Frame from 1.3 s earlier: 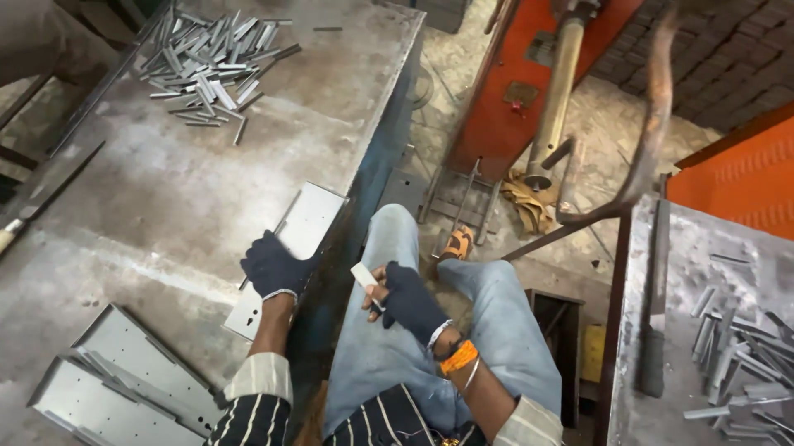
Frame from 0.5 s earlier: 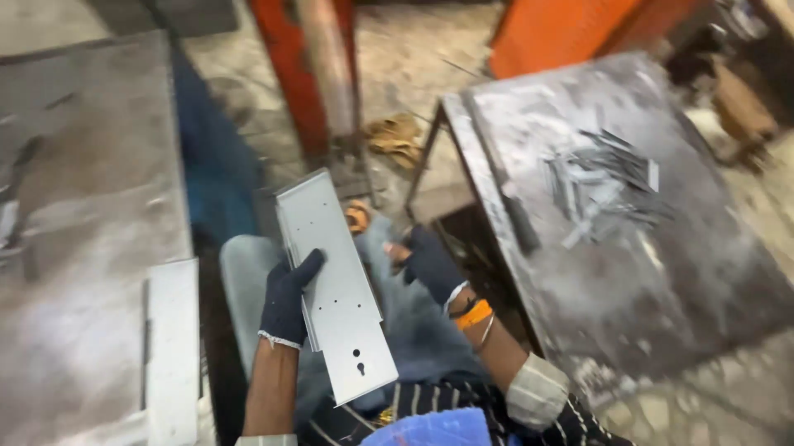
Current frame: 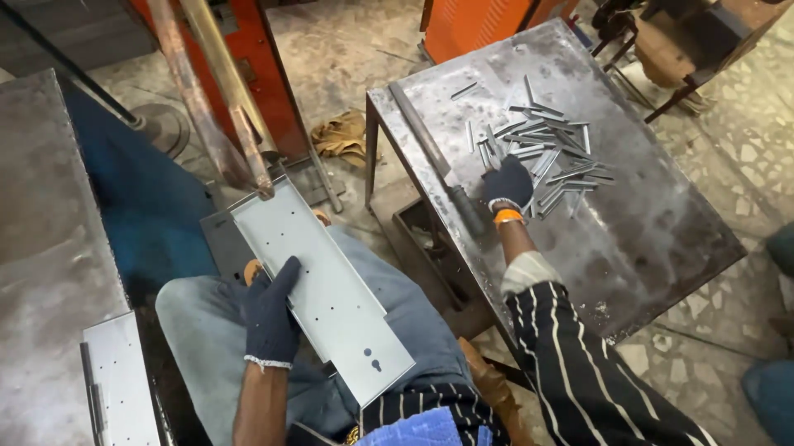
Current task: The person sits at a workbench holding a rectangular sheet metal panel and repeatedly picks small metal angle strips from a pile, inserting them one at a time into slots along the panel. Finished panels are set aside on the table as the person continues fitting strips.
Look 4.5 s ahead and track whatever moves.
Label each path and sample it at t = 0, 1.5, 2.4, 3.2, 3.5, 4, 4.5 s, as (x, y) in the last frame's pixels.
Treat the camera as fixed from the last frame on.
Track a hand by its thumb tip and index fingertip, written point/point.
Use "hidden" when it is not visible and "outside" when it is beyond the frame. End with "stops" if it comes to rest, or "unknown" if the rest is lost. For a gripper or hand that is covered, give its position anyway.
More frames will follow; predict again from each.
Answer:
grey sheet metal panel with holes: (321, 290) (287, 290) (231, 302) (232, 268) (239, 266) (170, 218) (190, 225)
small metal angle strip: (489, 159) (288, 261) (289, 250) (282, 199) (282, 192) (264, 189) (277, 199)
left hand: (291, 266)/(292, 257) (297, 281)/(297, 267) (264, 282)/(238, 266) (244, 236)/(235, 213) (247, 239)/(238, 212) (191, 177)/(189, 157) (212, 196)/(210, 176)
right hand: (487, 166)/(502, 165) (298, 264)/(302, 260) (288, 260)/(280, 229) (279, 210)/(300, 213) (280, 211)/(303, 219) (272, 208)/(280, 197) (284, 227)/(291, 214)

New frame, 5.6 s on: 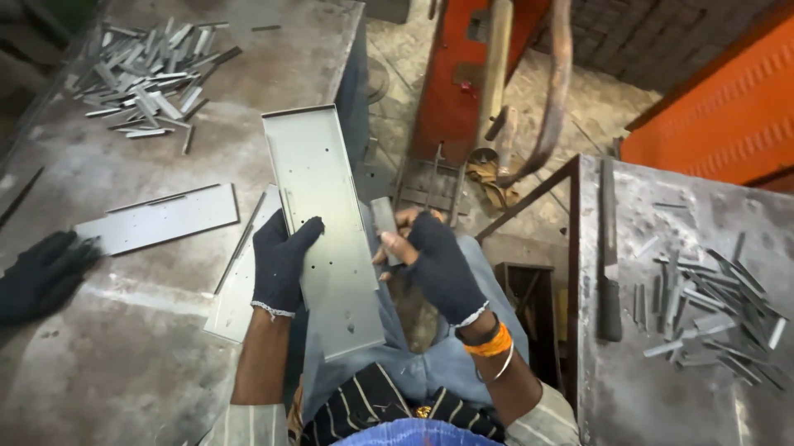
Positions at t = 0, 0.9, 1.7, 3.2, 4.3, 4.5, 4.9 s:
grey sheet metal panel with holes: (323, 233) (94, 426) (103, 415) hidden hidden hidden hidden
grey sheet metal panel with holes: (244, 266) (244, 266) (279, 248) (458, 276) (446, 247) (442, 245) (446, 255)
small flat metal piece: (386, 228) (325, 278) (375, 256) hidden hidden hidden hidden
small metal angle strip: hidden hidden hidden (645, 293) (458, 241) (467, 239) (490, 231)
left hand: (318, 223)/(316, 208) (74, 387)/(56, 385) (301, 251)/(240, 226) (468, 254)/(465, 243) (446, 252)/(450, 249) (445, 251)/(447, 245) (445, 246)/(445, 237)
right hand: (387, 237)/(384, 237) (326, 281)/(328, 281) (376, 260)/(373, 259) (627, 310)/(634, 314) (462, 252)/(466, 254) (471, 258)/(475, 236) (483, 248)/(492, 229)

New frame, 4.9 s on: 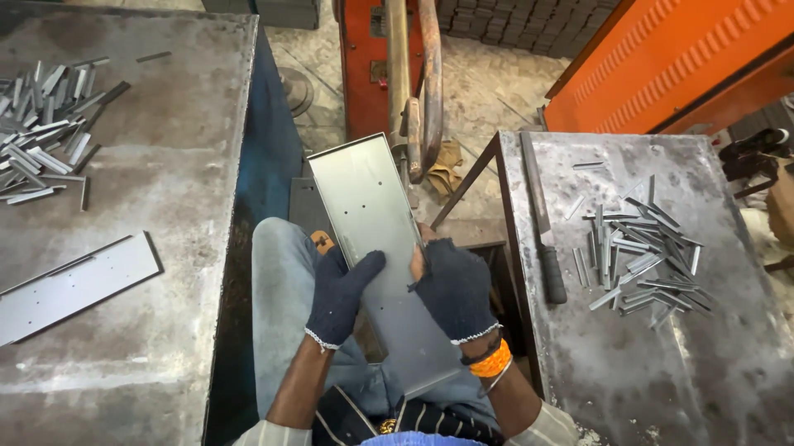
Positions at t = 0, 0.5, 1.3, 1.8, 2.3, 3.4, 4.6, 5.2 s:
grey sheet metal panel with holes: (385, 264) (393, 240) (405, 239) (399, 195) (394, 182) (303, 245) outside outside
grey sheet metal panel with holes: (68, 289) (68, 289) (68, 289) (68, 289) (68, 289) (68, 289) (68, 289) (157, 332)
grey sheet metal panel with holes: hidden hidden hidden hidden hidden (54, 267) (54, 267) (137, 310)
small flat metal piece: hidden hidden hidden hidden hidden hidden (181, 377) (218, 357)
small metal angle strip: (417, 233) (428, 208) (439, 200) (439, 183) (435, 186) hidden hidden hidden
left hand: (377, 257)/(378, 247) (387, 225)/(386, 207) (396, 214)/(395, 194) (392, 168)/(393, 154) (389, 157)/(388, 141) (294, 241)/(288, 229) (107, 320)/(64, 303) (197, 285)/(193, 285)
right hand: (414, 252)/(419, 230) (420, 227)/(435, 230) (429, 212)/(444, 214) (437, 213)/(448, 210) (432, 204)/(443, 206) (332, 231)/(354, 239) (182, 380)/(198, 374) (223, 360)/(232, 359)

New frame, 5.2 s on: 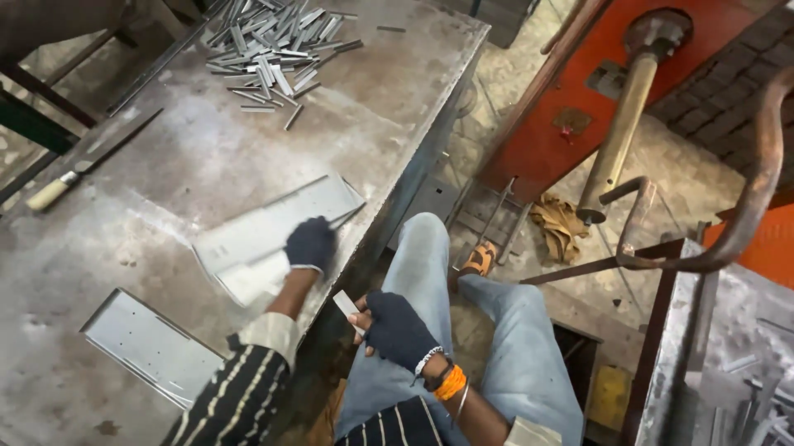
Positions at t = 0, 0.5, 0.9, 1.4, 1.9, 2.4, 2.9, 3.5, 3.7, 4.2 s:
grey sheet metal panel with holes: (285, 254) (327, 276) (349, 241) stops
grey sheet metal panel with holes: (275, 227) (312, 257) (310, 222) (341, 197) (517, 315) (527, 324) (531, 318) (552, 324) (543, 297) (541, 308)
small flat metal piece: (349, 310) (374, 302) (399, 292) (513, 287) hidden hidden hidden (608, 326) (574, 335) hidden
small metal angle strip: hidden hidden hidden hidden hidden hidden (750, 397) (681, 362) (652, 348) (563, 304)
left hand: (330, 230)/(326, 229) (366, 259)/(310, 210) (344, 233)/(304, 197) (336, 179)/(337, 176) (525, 292)/(524, 278) (542, 295)/(541, 287) (546, 299)/(544, 287) (561, 310)/(561, 302) (551, 312)/(549, 304) (541, 308)/(540, 303)
right hand: (353, 316)/(356, 317) (376, 308)/(380, 311) (402, 298)/(402, 299) (513, 294)/(503, 288) (655, 374)/(668, 390) (691, 400)/(700, 417) (725, 405)/(739, 420) (620, 341)/(624, 352) (569, 339)/(585, 332) (568, 318)/(571, 315)

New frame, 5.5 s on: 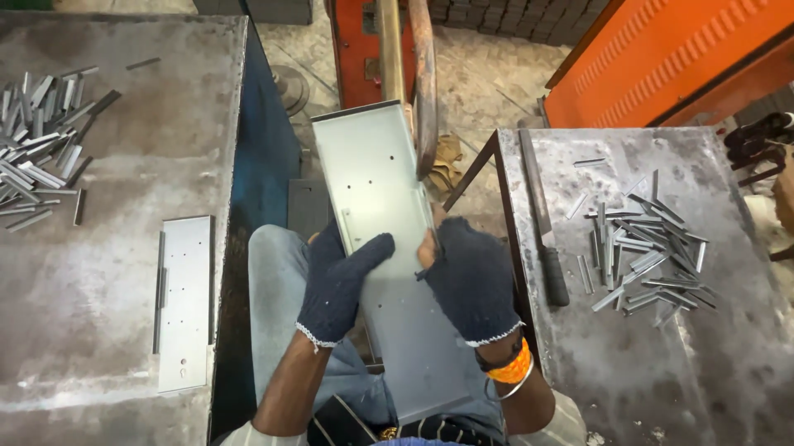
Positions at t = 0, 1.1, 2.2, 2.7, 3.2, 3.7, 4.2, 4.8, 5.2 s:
grey sheet metal panel with holes: (185, 304) (185, 304) (185, 304) (185, 304) (185, 304) (185, 304) (173, 303) (163, 273) (246, 264)
grey sheet metal panel with holes: (391, 260) (390, 232) (393, 226) (367, 234) (225, 307) outside outside stops
small flat metal piece: hidden hidden hidden hidden hidden (210, 379) (244, 354) (295, 316) (362, 285)
small metal angle strip: (429, 221) (429, 195) (433, 208) (413, 223) hidden hidden hidden hidden hidden
left hand: (385, 242)/(382, 220) (384, 208)/(382, 191) (383, 202)/(381, 175) (359, 221)/(352, 192) (213, 283)/(206, 275) outside (201, 326)/(111, 326) (209, 288)/(111, 288) (241, 280)/(244, 260)
right hand: (423, 238)/(438, 246) (426, 212)/(442, 215) (434, 260)/(440, 216) (399, 240)/(424, 252) (308, 313)/(336, 310) (213, 390)/(225, 368) (244, 364)/(260, 355) (300, 327)/(305, 317) (360, 288)/(363, 285)

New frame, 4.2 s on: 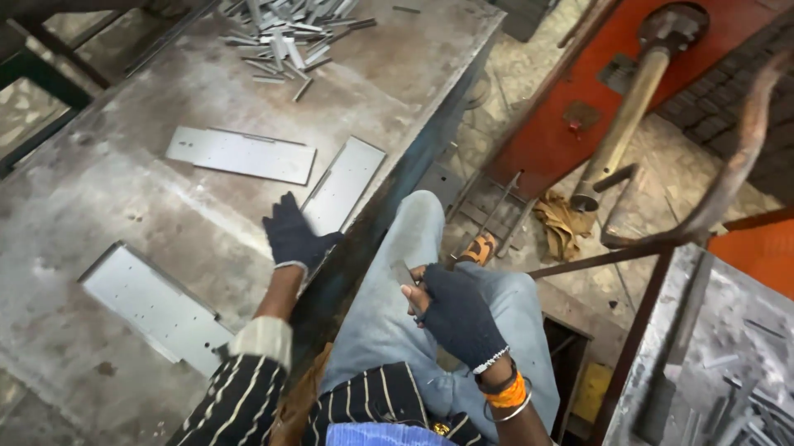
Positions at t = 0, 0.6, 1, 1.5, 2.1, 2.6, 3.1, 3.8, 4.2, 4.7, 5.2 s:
grey sheet metal panel with holes: (333, 202) (356, 176) (430, 206) (501, 257) (499, 260) (507, 274) (514, 273) (541, 278) (562, 281) (560, 288) (592, 226)
small flat metal piece: (404, 278) (453, 273) (517, 283) (664, 376) (614, 337) (557, 294) hidden hidden hidden hidden hidden
small metal angle strip: hidden hidden hidden hidden hidden hidden (556, 273) (623, 277) (645, 266) (645, 262) (662, 248)
left hand: (339, 231)/(285, 191) (381, 208)/(321, 165) (430, 218)/(434, 204) (499, 284)/(508, 264) (505, 244)/(507, 244) (523, 272)/(520, 268) (523, 269)/(525, 263) (565, 285)/(558, 264) (595, 263)/(598, 241) (586, 263)/(591, 243) (627, 203)/(636, 182)
right hand: (405, 285)/(412, 286) (456, 285)/(456, 278) (518, 285)/(515, 284) (656, 376)/(663, 386) (685, 370)/(686, 390) (540, 291)/(563, 286) (558, 291)/(572, 272) (609, 296)/(635, 269) (629, 278)/(638, 294) (628, 279)/(632, 295) (644, 273)/(656, 276)

